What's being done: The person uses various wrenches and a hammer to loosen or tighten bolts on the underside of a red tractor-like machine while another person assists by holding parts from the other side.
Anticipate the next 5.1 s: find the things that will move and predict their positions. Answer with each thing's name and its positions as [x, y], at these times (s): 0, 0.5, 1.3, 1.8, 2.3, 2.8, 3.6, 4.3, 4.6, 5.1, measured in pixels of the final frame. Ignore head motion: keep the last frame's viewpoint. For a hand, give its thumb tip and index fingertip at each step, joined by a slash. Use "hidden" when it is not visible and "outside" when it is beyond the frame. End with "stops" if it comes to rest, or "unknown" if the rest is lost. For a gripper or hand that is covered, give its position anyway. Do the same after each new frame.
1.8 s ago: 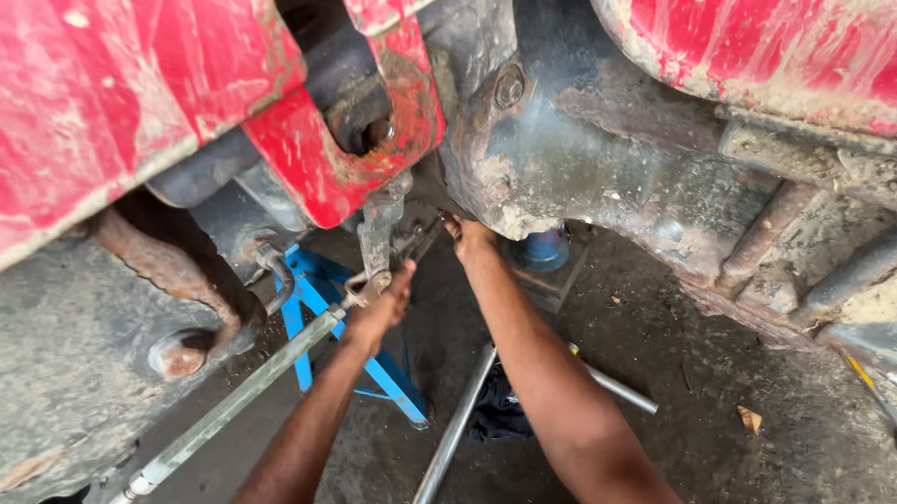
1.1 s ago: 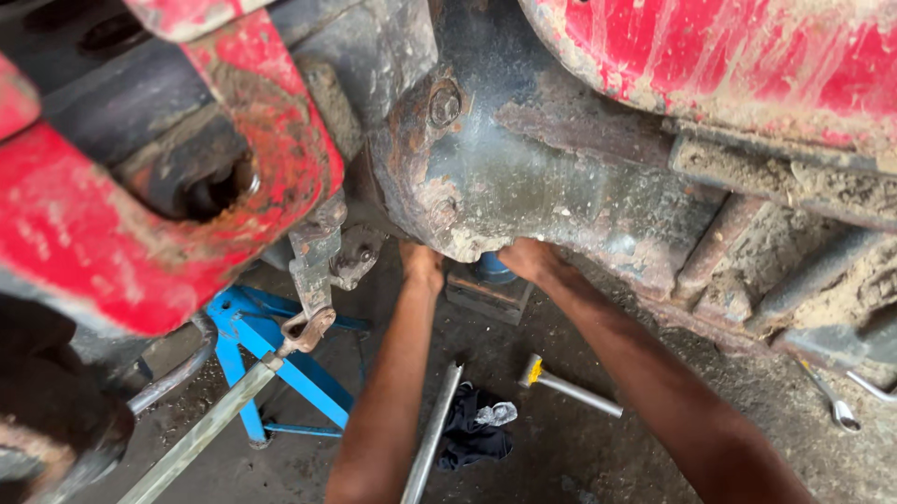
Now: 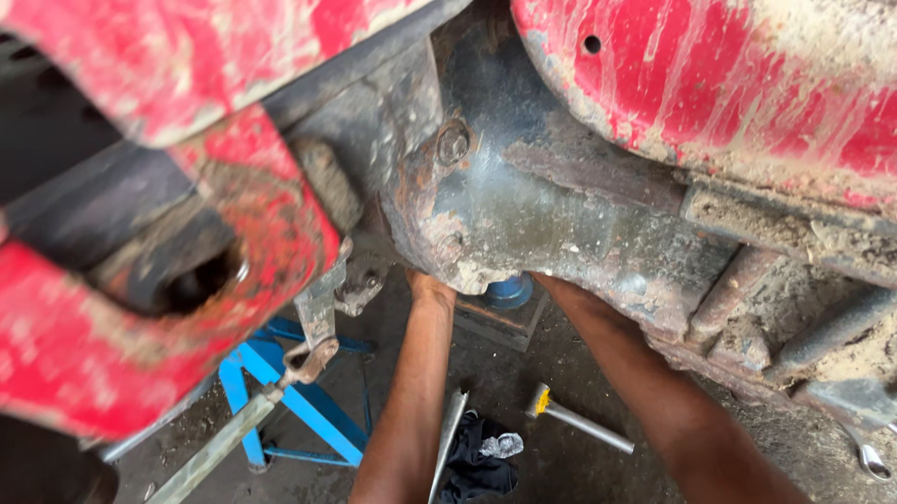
left hand: [422, 231]/[428, 217] [415, 229]/[426, 212] [420, 219]/[435, 203] [425, 212]/[443, 196] [418, 214]/[436, 197] [424, 229]/[439, 215] [427, 244]/[432, 247] [432, 229]/[445, 214] [429, 235]/[442, 217] [414, 236]/[426, 217]
right hand: [508, 208]/[502, 204] [539, 215]/[533, 211] [548, 217]/[541, 214] [553, 219]/[545, 217] [525, 250]/[525, 246] [453, 309]/[443, 311] [436, 326]/[425, 338] [557, 207]/[552, 208] [548, 193]/[543, 191] [565, 276]/[560, 269]

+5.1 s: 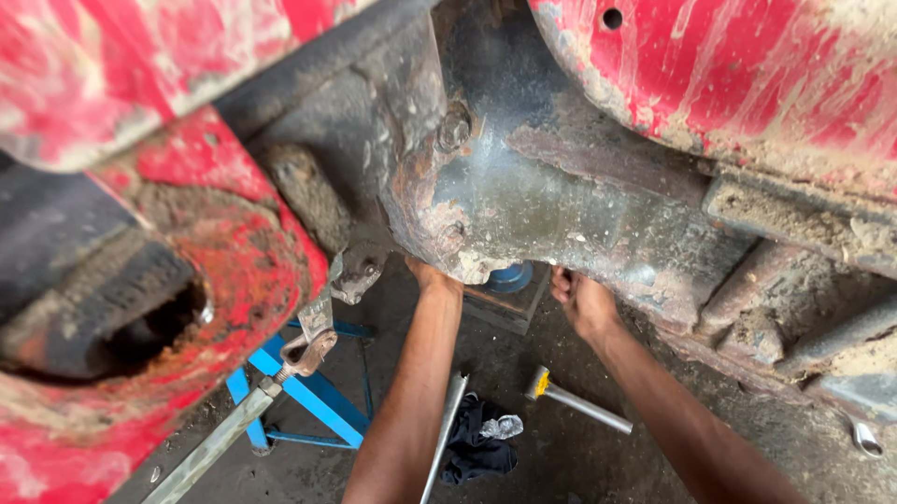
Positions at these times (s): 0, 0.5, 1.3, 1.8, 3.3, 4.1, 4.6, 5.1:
steel combination wrench with yellow band: hidden hidden [581, 279] hidden [462, 299] [445, 296] [434, 295] [460, 314]
left hand: [415, 228]/[427, 209] [438, 216]/[436, 209] [439, 237]/[441, 227] [425, 221]/[424, 217] [421, 238]/[421, 234] [418, 215]/[422, 205] [424, 231]/[431, 224] [428, 213]/[435, 197]
right hand: [570, 272]/[564, 265] [559, 210]/[555, 198] [509, 267]/[518, 269] [517, 199]/[500, 199] [472, 330]/[465, 337] [587, 209]/[566, 216] [426, 333]/[423, 361] [570, 221]/[567, 222]

